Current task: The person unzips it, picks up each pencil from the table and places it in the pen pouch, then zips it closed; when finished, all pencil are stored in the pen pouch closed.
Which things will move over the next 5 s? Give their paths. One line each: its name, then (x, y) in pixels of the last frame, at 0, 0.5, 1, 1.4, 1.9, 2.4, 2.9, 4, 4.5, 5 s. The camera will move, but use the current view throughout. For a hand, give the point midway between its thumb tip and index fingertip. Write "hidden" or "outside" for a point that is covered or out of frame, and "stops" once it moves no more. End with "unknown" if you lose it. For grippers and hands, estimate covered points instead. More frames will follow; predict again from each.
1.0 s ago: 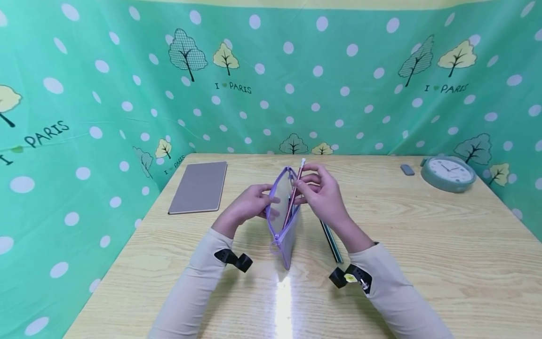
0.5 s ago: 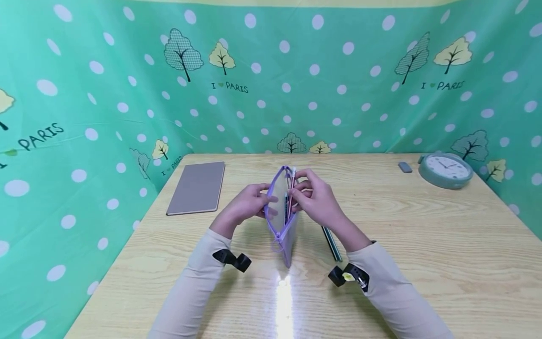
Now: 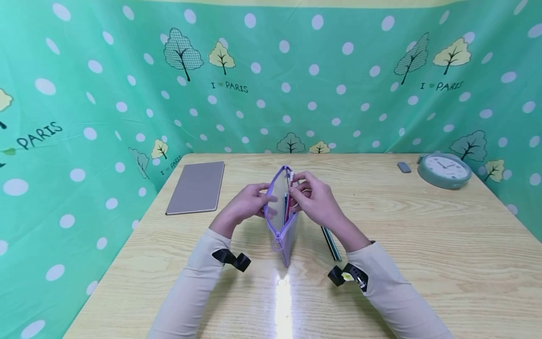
light blue pencil: (333, 240) (333, 240) (333, 240) (333, 235) (325, 181) (326, 179) (308, 199) (308, 201) (286, 207) (272, 208)
right hand: (287, 186) (305, 182) (318, 209) (325, 206) (343, 150) (333, 155) (301, 173) (292, 186) (310, 177) (311, 208)

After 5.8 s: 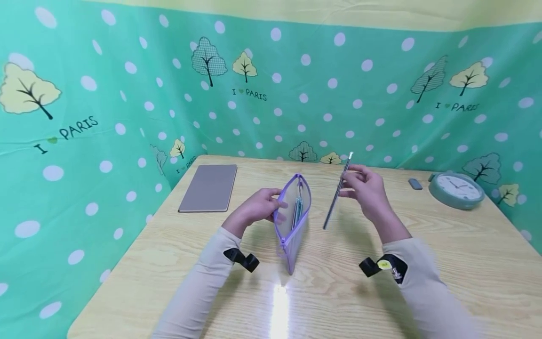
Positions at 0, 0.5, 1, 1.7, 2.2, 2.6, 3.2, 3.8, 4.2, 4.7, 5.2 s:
purple mesh zip pen pouch: (292, 221) (294, 221) (294, 221) (295, 222) (298, 210) (301, 207) (322, 204) (338, 199) (342, 201) (341, 202) (323, 209)
black striped pencil: (338, 190) (332, 193) (333, 195) (328, 201) hidden hidden hidden hidden hidden hidden hidden
left hand: (280, 199) (283, 199) (285, 198) (285, 197) (286, 197) (287, 199) (292, 205) (302, 214) (302, 213) (302, 211) (301, 208)
right hand: (340, 173) (322, 177) (306, 190) (305, 193) (285, 234) (284, 244) (291, 222) (302, 205) (302, 204) (302, 201) (309, 199)

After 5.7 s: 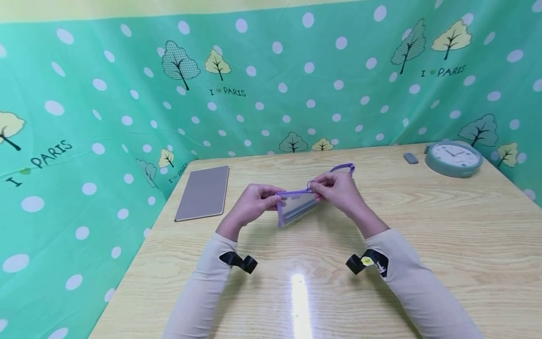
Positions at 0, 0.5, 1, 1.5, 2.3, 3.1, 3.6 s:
left hand: (279, 198) (274, 198) (263, 194) (258, 194) stops
right hand: (309, 186) (315, 183) (328, 181) (336, 180) (342, 177) (348, 179) unknown

